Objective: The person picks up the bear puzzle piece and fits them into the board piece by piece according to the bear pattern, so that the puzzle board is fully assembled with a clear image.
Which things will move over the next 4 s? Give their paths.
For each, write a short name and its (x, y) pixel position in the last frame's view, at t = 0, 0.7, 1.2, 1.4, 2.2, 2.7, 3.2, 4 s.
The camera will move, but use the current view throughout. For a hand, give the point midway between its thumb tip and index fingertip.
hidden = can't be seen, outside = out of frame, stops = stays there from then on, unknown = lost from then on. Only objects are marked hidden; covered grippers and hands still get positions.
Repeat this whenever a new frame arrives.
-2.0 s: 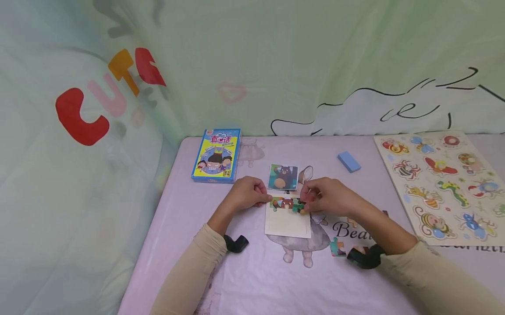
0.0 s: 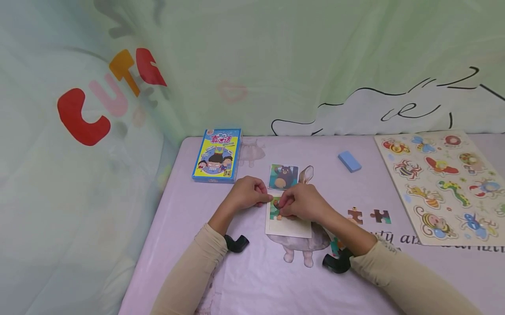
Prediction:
right hand: (291, 210) (294, 206) (294, 209) (294, 209) (294, 210) (295, 210) (295, 210) (337, 200)

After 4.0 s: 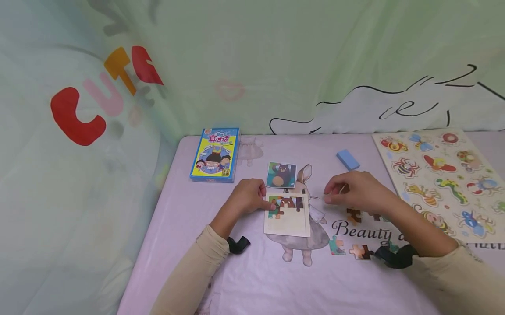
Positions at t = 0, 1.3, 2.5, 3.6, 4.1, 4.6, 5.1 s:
brown bear chest puzzle piece: (353, 214) (354, 215) (348, 213) (303, 211) (291, 212) (284, 215) (284, 214)
right hand: (336, 199) (362, 211) (356, 208) (317, 204) (305, 204) (300, 205) (300, 206)

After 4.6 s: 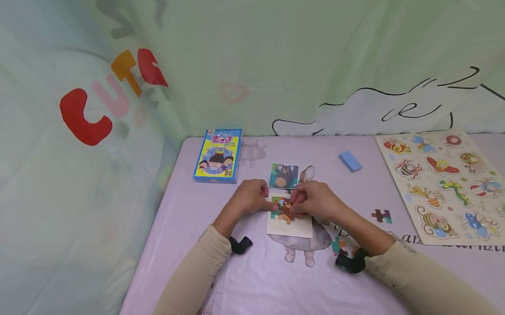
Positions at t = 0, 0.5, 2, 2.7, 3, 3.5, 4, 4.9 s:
left hand: (284, 203) (283, 203) (292, 205) stops
right hand: (302, 206) (302, 207) (307, 211) (307, 211) (306, 207) (306, 207) (306, 211) (331, 204)

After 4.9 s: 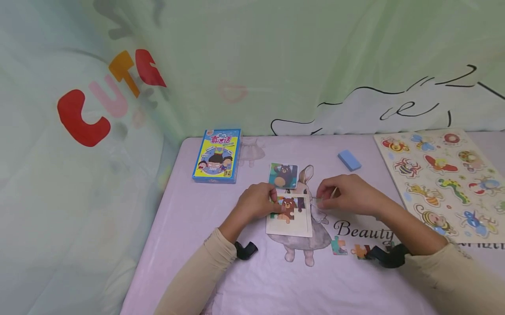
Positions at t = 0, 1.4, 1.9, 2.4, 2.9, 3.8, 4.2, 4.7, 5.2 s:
dark brown and teal puzzle piece: hidden (381, 214) (381, 215) (381, 214) (362, 209) (326, 209) (314, 211) (303, 212) (299, 214)
right hand: (330, 203) (385, 211) (385, 213) (385, 212) (368, 205) (338, 206) (329, 207) (318, 209) (314, 210)

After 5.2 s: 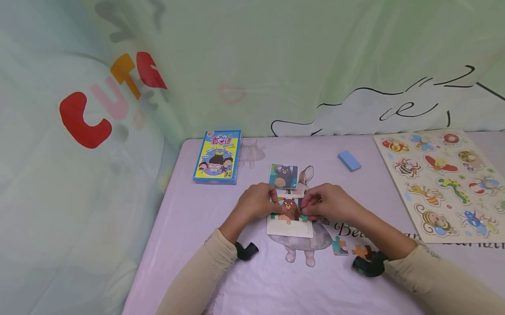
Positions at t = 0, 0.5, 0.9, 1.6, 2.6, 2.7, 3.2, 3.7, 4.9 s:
left hand: (291, 206) (291, 207) (299, 208) (299, 210) (301, 209) (301, 210) (293, 206) (284, 203) (284, 203)
right hand: (314, 211) (315, 211) (318, 205) (319, 209) (318, 211) (318, 210) (319, 210) (328, 212) (348, 241)

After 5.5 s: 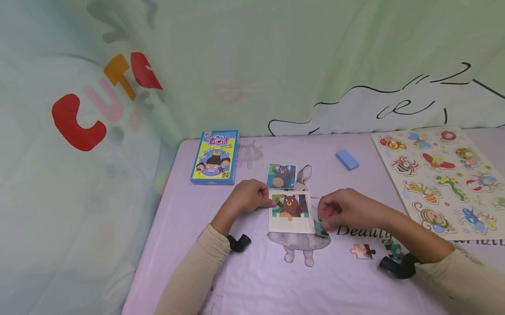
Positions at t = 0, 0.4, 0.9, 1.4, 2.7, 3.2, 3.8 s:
teal corner puzzle piece with bear foot: (322, 227) (307, 222) (288, 218) (278, 220) stops
right hand: (333, 224) (319, 218) (301, 214) (293, 215) (295, 221) (295, 221) (295, 216)

